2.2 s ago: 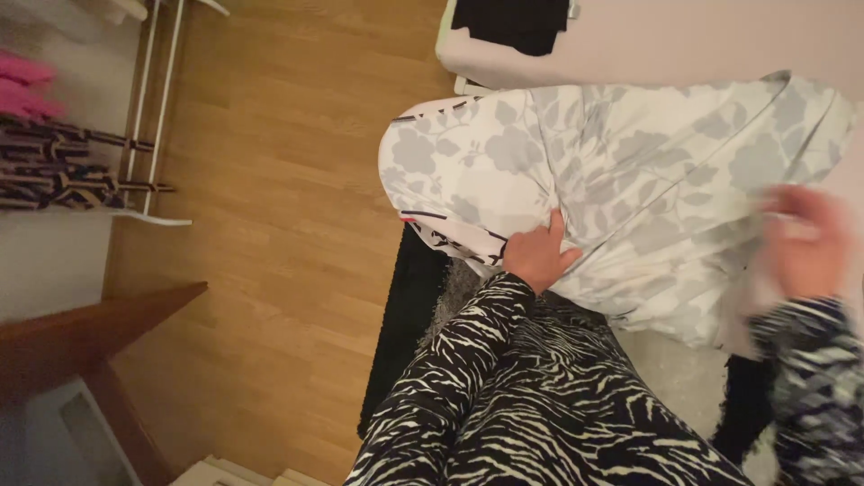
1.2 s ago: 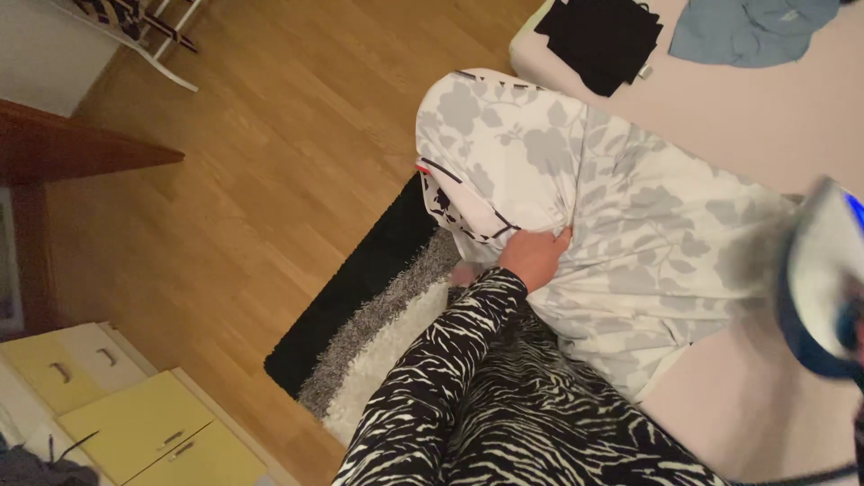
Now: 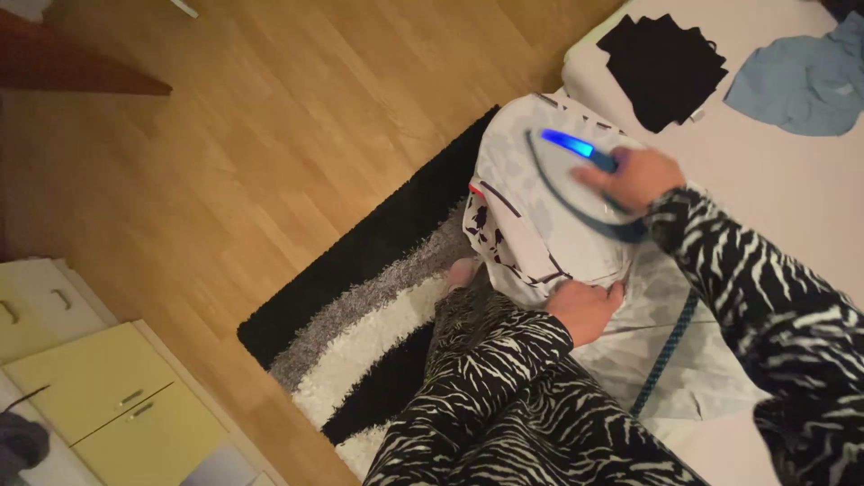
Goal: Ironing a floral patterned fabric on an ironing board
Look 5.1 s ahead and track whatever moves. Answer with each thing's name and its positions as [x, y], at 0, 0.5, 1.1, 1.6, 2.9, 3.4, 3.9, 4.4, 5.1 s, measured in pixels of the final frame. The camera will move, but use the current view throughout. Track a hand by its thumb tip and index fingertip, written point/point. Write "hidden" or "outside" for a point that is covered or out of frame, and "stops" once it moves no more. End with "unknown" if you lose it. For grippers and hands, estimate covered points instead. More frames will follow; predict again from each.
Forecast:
white and grey floral dress: [648, 290] [645, 291] [650, 289] [701, 251] [659, 299] [613, 275] [628, 263] [623, 250] [617, 304]
blue and white steam iron: [587, 182] [588, 222] [615, 173] [602, 234] [572, 218] [535, 181] [591, 144] [600, 95] [702, 208]
left hand: [598, 308]/[616, 285] [594, 308]/[613, 281] [594, 308]/[611, 282] [598, 309]/[613, 296] [466, 176]/[463, 187] [467, 175]/[466, 180] [464, 182]/[468, 180] [462, 185]/[469, 178] [444, 134]/[456, 130]
right hand: [574, 171]/[610, 178] [566, 222]/[603, 223] [583, 159]/[622, 180] [571, 214]/[604, 235] [554, 213]/[587, 216] [515, 173]/[551, 176] [570, 129]/[599, 152] [571, 82]/[612, 106] [697, 194]/[691, 225]

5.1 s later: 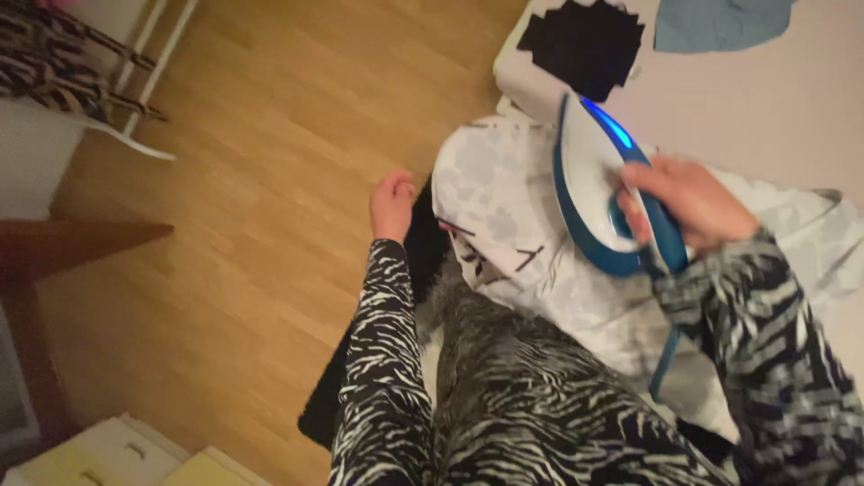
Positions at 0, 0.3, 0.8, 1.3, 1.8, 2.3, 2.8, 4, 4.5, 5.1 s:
white and grey floral dress: [594, 290] [571, 222] [638, 209] [610, 243] [620, 221] [614, 238] [613, 248] [603, 271] stops
blue and white steam iron: [610, 189] [627, 216] [529, 234] [448, 215] [500, 184] [495, 195] [515, 171] [456, 173] [514, 178] [518, 206]
left hand: [402, 188]/[411, 180] [444, 141]/[453, 138] [472, 132]/[467, 131] [471, 123]/[469, 122] [479, 124]/[477, 125] [585, 148]/[586, 138] [541, 134]/[534, 139] [482, 98]/[476, 105] [468, 119]/[469, 126] [490, 83]/[485, 90]
right hand: [619, 169]/[627, 196] [647, 196]/[645, 218] [532, 228]/[511, 255] [441, 199]/[428, 220] [519, 173]/[495, 180] [510, 189]/[492, 194] [541, 158]/[509, 170] [468, 154]/[442, 185] [525, 153]/[499, 195] [540, 176]/[516, 213]

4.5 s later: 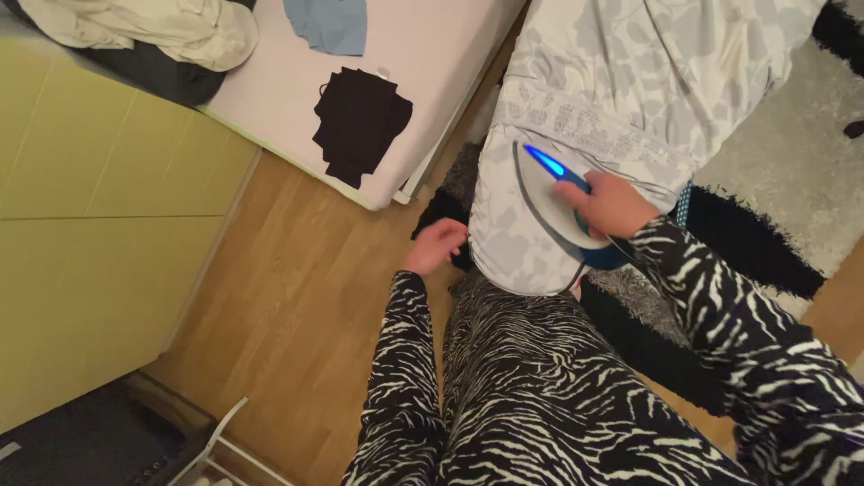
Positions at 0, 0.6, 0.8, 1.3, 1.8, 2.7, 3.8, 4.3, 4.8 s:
white and grey floral dress: [628, 101] [628, 101] [628, 101] [633, 91] [624, 89] [630, 70] stops
blue and white steam iron: [567, 203] [609, 201] [623, 233] [636, 233] [611, 201] [630, 200] outside outside hidden
left hand: [460, 236]/[462, 234] [433, 215]/[437, 220] [463, 202]/[467, 207] [480, 143]/[472, 151] [480, 150]/[479, 152] [448, 151]/[452, 154] [664, 86]/[675, 97] [749, 7]/[738, 14] [671, 144]/[658, 148]
right hand: [546, 191]/[580, 217] [566, 175]/[591, 197] [557, 217]/[585, 234] [574, 227]/[584, 238] [574, 192]/[587, 221] [581, 228]/[596, 233] outside outside outside

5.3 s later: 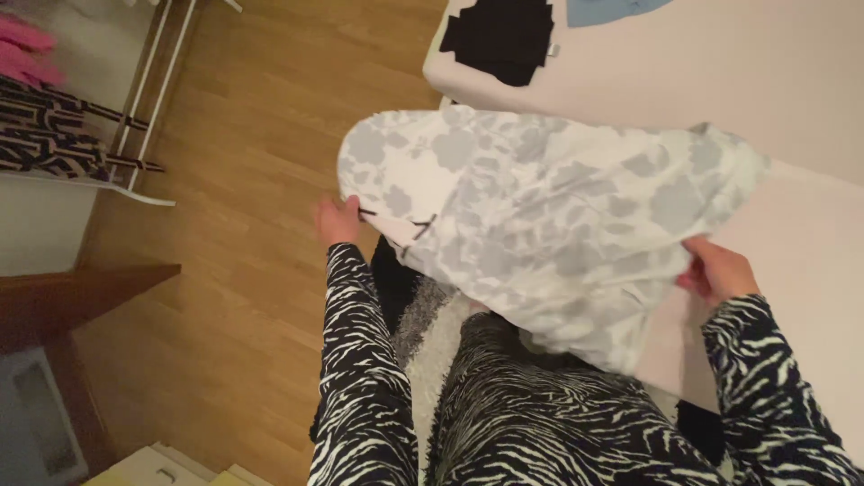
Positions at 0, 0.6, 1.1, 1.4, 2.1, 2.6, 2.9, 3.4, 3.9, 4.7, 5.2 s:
white and grey floral dress: [547, 216] [530, 219] [485, 207] [526, 220] [515, 208] [515, 226] [563, 222] [583, 258] [604, 271] [571, 260] [587, 240]
left hand: [353, 196]/[333, 200] [305, 150]/[305, 158] [259, 85]/[260, 93] [326, 168]/[329, 170] [688, 349]/[668, 280] [646, 436]/[670, 429] [651, 402]/[648, 403] [632, 430]/[621, 420] [695, 478]/[695, 470] [679, 437]/[670, 433] [603, 406]/[597, 398]
right hand: [683, 239]/[692, 255] [649, 235]/[643, 228] [563, 205]/[560, 200] [613, 240]/[599, 242] [724, 268]/[712, 262] [712, 147]/[666, 148] [848, 164]/[832, 171] [816, 307]/[822, 294] outside outside outside

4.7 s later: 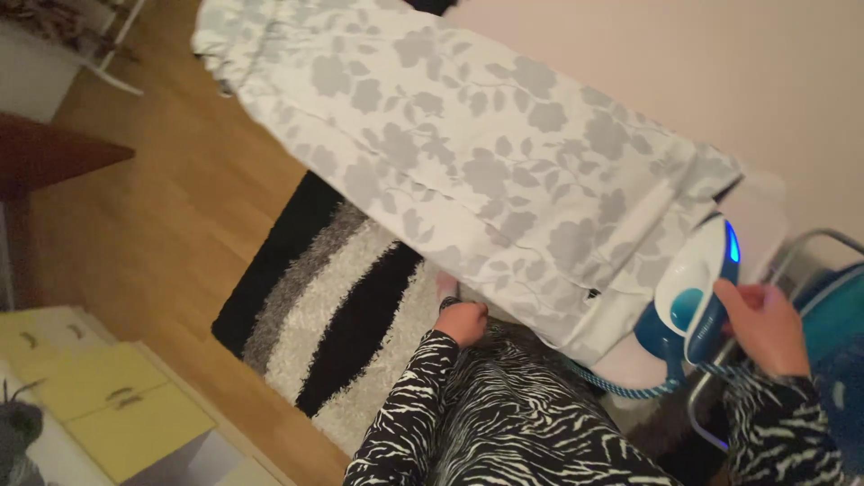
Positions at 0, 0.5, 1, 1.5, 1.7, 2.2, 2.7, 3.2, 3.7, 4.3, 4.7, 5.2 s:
white and grey floral dress: [473, 169] [498, 153] [498, 153] [498, 153] [498, 153] [397, 128] [405, 135] [473, 165] stops
blue and white steam iron: [695, 294] [661, 334] [413, 173] outside outside outside outside outside [469, 157] [616, 245] [599, 220] [612, 236]
left hand: [482, 319]/[482, 320] [402, 268]/[407, 266] [252, 130]/[260, 139] [189, 60]/[196, 57] [171, 14]/[179, 39] outside outside [215, 16]/[214, 11] [309, 35]/[315, 30] [430, 125]/[437, 124] [449, 135]/[456, 137] [554, 98]/[562, 100]
right hand: [720, 282]/[731, 298] [742, 299]/[729, 311] unknown

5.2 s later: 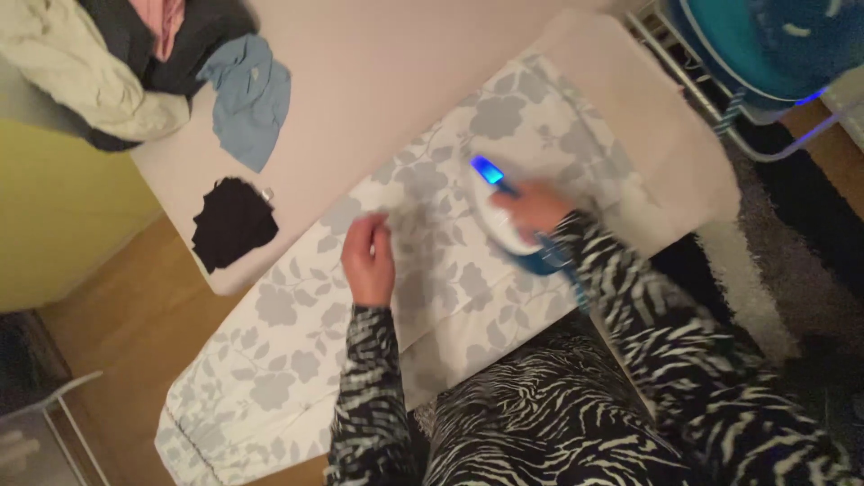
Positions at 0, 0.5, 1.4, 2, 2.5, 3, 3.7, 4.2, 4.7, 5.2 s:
white and grey floral dress: [419, 277] [419, 277] [380, 292] [390, 270] [393, 261] [400, 267] stops
blue and white steam iron: [520, 216] [531, 213] [531, 213] [531, 213] [531, 213] [487, 213] [536, 168] [589, 123] [584, 160] [605, 181]
left hand: [383, 225]/[388, 219] [469, 203]/[453, 213] [499, 64]/[500, 64] [530, 30]/[527, 32] [519, 35]/[519, 30] [423, 319]/[420, 311] [452, 329]/[451, 330] [325, 409]/[329, 415] [325, 425]/[331, 430] [419, 308]/[412, 297]
right hand: [508, 197]/[507, 210] [602, 154]/[613, 149] [631, 196]/[644, 201] [677, 213]/[699, 217] [674, 175]/[703, 187] [479, 218]/[492, 208] [510, 165]/[560, 155] [570, 125]/[605, 110] [571, 167]/[603, 149] [603, 207]/[623, 173]

